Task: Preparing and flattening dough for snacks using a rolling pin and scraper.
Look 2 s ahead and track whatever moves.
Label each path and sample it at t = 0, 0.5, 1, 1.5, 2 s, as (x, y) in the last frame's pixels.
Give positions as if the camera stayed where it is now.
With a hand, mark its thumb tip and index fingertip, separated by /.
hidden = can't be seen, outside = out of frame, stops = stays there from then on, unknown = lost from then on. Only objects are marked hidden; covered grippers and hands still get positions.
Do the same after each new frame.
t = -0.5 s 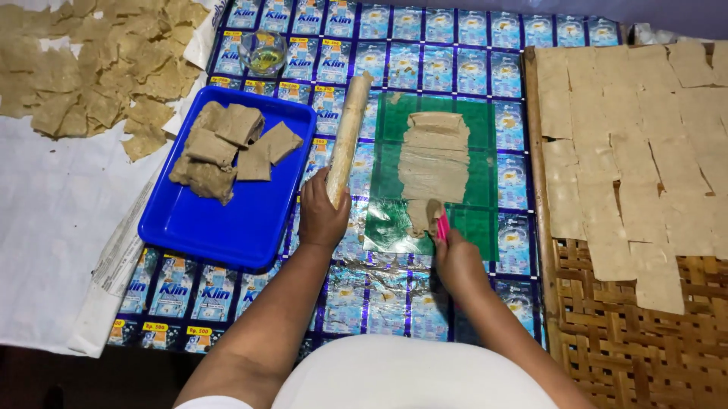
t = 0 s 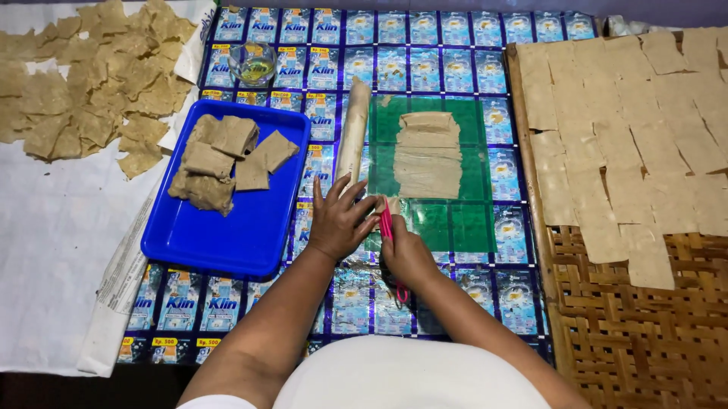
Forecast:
pink-handled scraper knife: (387, 227) (454, 219) (453, 197) (451, 165) (436, 192)
left hand: (381, 216)/(376, 198) (370, 205)/(377, 185) (373, 202)/(376, 179) stops
right hand: (386, 241)/(390, 227) (453, 235)/(461, 230) (451, 212)/(458, 210) (450, 177)/(457, 177) (435, 208)/(444, 207)

